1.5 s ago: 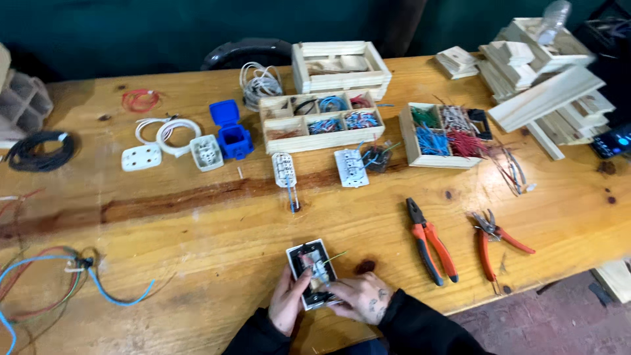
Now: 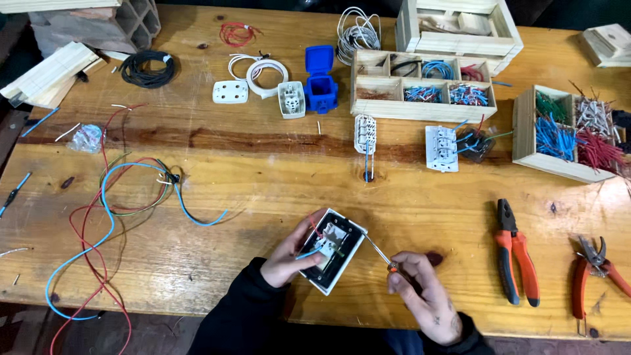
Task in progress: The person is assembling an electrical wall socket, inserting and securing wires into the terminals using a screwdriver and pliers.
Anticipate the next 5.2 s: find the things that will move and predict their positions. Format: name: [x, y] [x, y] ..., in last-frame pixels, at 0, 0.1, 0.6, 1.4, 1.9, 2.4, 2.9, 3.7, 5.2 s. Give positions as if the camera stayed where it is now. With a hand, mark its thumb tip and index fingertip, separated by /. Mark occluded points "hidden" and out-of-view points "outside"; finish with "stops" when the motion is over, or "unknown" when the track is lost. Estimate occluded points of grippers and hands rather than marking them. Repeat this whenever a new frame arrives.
black and white wall socket plate: [330, 250] [328, 252] [329, 257] [332, 260] [331, 259] [331, 253] [331, 248] [339, 265] [352, 260]
orange-handled screwdriver: [393, 267] [388, 270] [384, 294] [373, 279] [389, 279] [389, 261] [392, 259] [396, 269] [411, 260]
short green-yellow wire: [336, 248] [331, 250] [336, 290] [341, 279] [331, 273] [345, 254] [346, 246] [352, 267] [359, 253]
short blue wire: [308, 254] [304, 255] [304, 278] [308, 271] [300, 267] [309, 262] [308, 259] [313, 273] [321, 257]
short red wire: [315, 229] [311, 226] [314, 250] [318, 240] [311, 237] [316, 230] [314, 229] [322, 246] [335, 234]
left hand: [322, 257]/[325, 212] [322, 258]/[325, 213] [325, 276]/[326, 217] [331, 272]/[334, 259] [327, 267]/[330, 254] [333, 258]/[335, 248] [333, 250]/[335, 242] [339, 268]/[341, 262] [349, 257]/[350, 252]
right hand: [396, 279]/[392, 263] [392, 282]/[387, 265] [380, 300]/[372, 284] [397, 290]/[369, 272] [408, 288]/[411, 278] [403, 269]/[401, 257] [409, 259]/[408, 253] [431, 262]/[425, 242] [445, 250]/[430, 243]

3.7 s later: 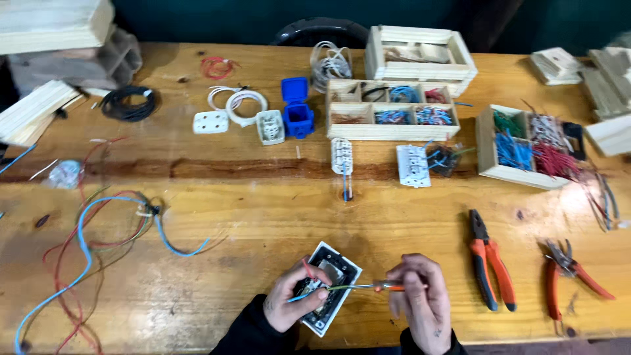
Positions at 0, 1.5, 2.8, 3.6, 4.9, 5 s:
black and white wall socket plate: [325, 287] [338, 281] [322, 253] [315, 249] [337, 280] [335, 280]
orange-handled screwdriver: [380, 286] [393, 276] hidden [514, 191] [388, 296] [375, 289]
short green-yellow wire: [338, 288] [345, 273] hidden hidden hidden hidden
short blue wire: [300, 297] [308, 280] [310, 268] [311, 262] [336, 277] [332, 277]
short red wire: [308, 269] [320, 256] hidden [293, 245] [328, 304] [324, 308]
left hand: [325, 290]/[326, 283] [335, 278]/[336, 272] [327, 261]/[325, 246] [309, 252]/[307, 236] [328, 283]/[335, 264] [326, 283]/[332, 267]
right hand: [412, 277]/[405, 258] [423, 264]/[409, 258] [446, 243]/[442, 242] [527, 206]/[535, 167] [351, 254]/[345, 257] [356, 258]/[341, 249]

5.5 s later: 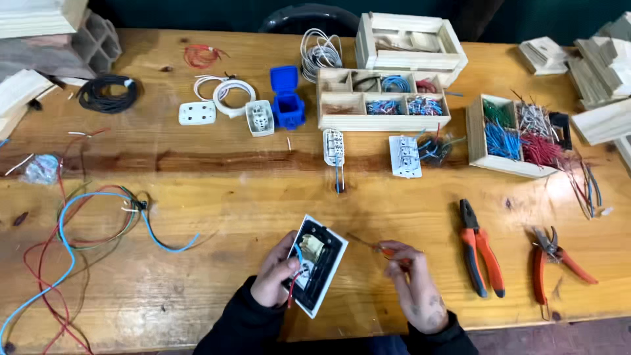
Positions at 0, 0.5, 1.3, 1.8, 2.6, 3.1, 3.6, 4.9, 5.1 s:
black and white wall socket plate: [314, 265] [317, 260] [313, 259] [324, 270] [332, 273] [327, 270] [326, 275] [328, 260] [331, 260]
orange-handled screwdriver: [385, 252] [376, 284] [363, 259] [370, 283] [383, 280] [378, 276] [374, 278] [370, 258] [371, 255]
short blue wire: [299, 253] [307, 253] [312, 249] [321, 253] [333, 259] [329, 258] [330, 260] [343, 252] [349, 251]
short red wire: [291, 293] [305, 290] [315, 274] [317, 286] [329, 290] [326, 285] [328, 291] [348, 285] [351, 285]
left hand: [298, 262]/[311, 242] [304, 259]/[309, 240] [305, 251]/[307, 242] [314, 260]/[319, 252] [324, 264]/[326, 255] [320, 261]/[322, 253] [319, 266]/[322, 257] [334, 264]/[324, 245] [339, 264]/[330, 246]
right hand: [395, 265]/[393, 265] [406, 304]/[404, 294] [381, 269]/[378, 267] [400, 300]/[389, 290] [428, 280]/[424, 267] [409, 284]/[402, 277] [414, 280]/[397, 274] [356, 249]/[360, 248] [351, 252]/[356, 245]

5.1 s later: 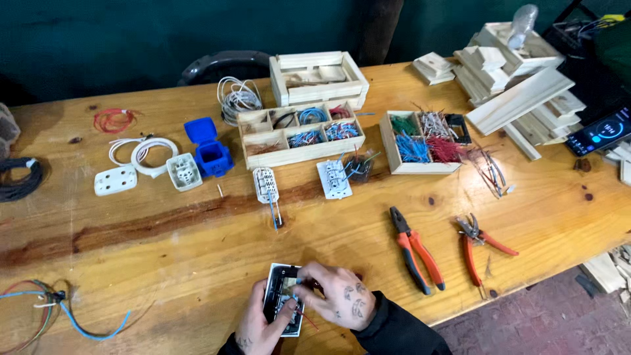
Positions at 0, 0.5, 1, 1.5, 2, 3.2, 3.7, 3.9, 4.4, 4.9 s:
black and white wall socket plate: [284, 300] [301, 272] [256, 269] [238, 265] [245, 276] [259, 285] [252, 292] [257, 294] stops
orange-handled screwdriver: [315, 287] [345, 264] [374, 241] [403, 218] [317, 295] [312, 296] [303, 295] [299, 297] [307, 297] [310, 290]
short blue wire: [294, 289] [323, 273] hidden hidden hidden hidden hidden hidden hidden hidden
short red wire: [309, 319] [279, 299] [255, 284] [253, 288] [249, 294] [268, 284] [261, 290] [264, 291] [268, 287] [270, 288]
left hand: [292, 302]/[282, 285] [306, 271]/[294, 259] [248, 271]/[247, 268] [222, 268]/[227, 255] [233, 276]/[235, 256] [242, 274]/[232, 249] [241, 281]/[238, 260] [241, 284]/[239, 259] [250, 279]/[249, 257] [251, 281]/[248, 266]
right hand: [296, 290]/[300, 281] [331, 281]/[328, 273] [431, 140]/[433, 141] [416, 211]/[421, 206] [366, 309]/[362, 292] [335, 302]/[335, 305] [331, 289]/[323, 290] [321, 303]/[326, 294] [337, 291]/[329, 287] [338, 285]/[339, 263]

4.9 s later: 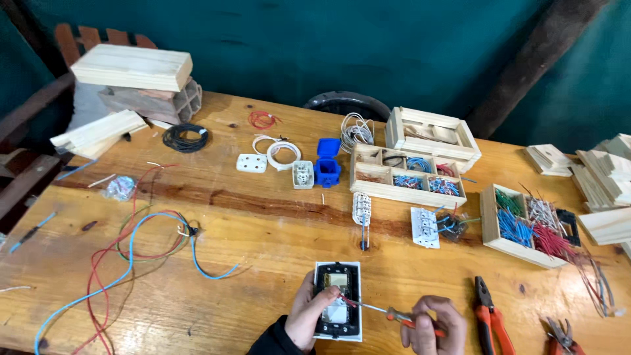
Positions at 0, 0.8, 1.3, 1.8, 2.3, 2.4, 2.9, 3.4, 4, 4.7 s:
black and white wall socket plate: [337, 301] [339, 301] [338, 299] [342, 292] [363, 287] [361, 285] [362, 299] [362, 297] [360, 293] [346, 291]
orange-handled screwdriver: [394, 315] [399, 316] [388, 325] [410, 335] [429, 346] [429, 348] [450, 327] [432, 317] [427, 315] [402, 327]
short red wire: [347, 301] [349, 305] [356, 308] [372, 316] [392, 314] [391, 315] [372, 308] [355, 301] [356, 298] [343, 292]
left hand: [335, 287]/[333, 274] [337, 289]/[335, 271] [344, 295]/[330, 276] [357, 307]/[330, 276] [377, 301]/[356, 277] [376, 302]/[354, 272] [355, 294]/[355, 277] [356, 284]/[355, 269] [356, 279]/[348, 261] [341, 278]/[342, 263]
right hand: [425, 321]/[429, 302] [420, 327]/[429, 312] [365, 318]/[366, 309] [391, 326]/[389, 325] [412, 330]/[408, 338] [411, 321]/[412, 345] [494, 322]/[491, 306] [475, 334]/[487, 338] [465, 334]/[478, 341] [427, 353]/[424, 335]

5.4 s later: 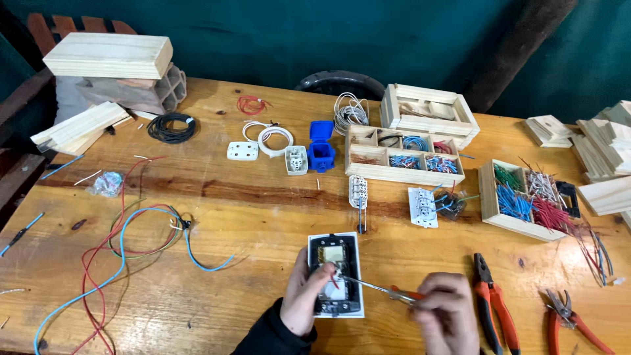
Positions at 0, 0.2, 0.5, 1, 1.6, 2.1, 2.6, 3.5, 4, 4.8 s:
black and white wall socket plate: [335, 275] [327, 270] [321, 271] [334, 267] [333, 279] [329, 274] [323, 255] [308, 277] [317, 289] [336, 302]
orange-handled screwdriver: [396, 293] [392, 287] [385, 289] [394, 294] [384, 286] [383, 285] [374, 298] hidden hidden [400, 286]
short red wire: [334, 282] [334, 287] [328, 286] [335, 279] [332, 280] [327, 278] [348, 278] hidden hidden hidden
left hand: [330, 264]/[327, 244] [326, 263]/[320, 248] [316, 263]/[310, 242] [329, 257]/[327, 238] [325, 262]/[308, 250] [324, 262]/[323, 249] [331, 270]/[310, 247] [308, 279]/[292, 261] [314, 292]/[301, 271] [339, 300]/[336, 281]
right hand: [417, 309]/[418, 303] [419, 290]/[409, 283] [395, 299]/[399, 286] [424, 311]/[426, 307] [407, 297]/[408, 297] [414, 305]/[422, 287] [353, 290]/[352, 286] [557, 252]/[556, 251] [560, 228]/[567, 222] [402, 312]/[386, 306]

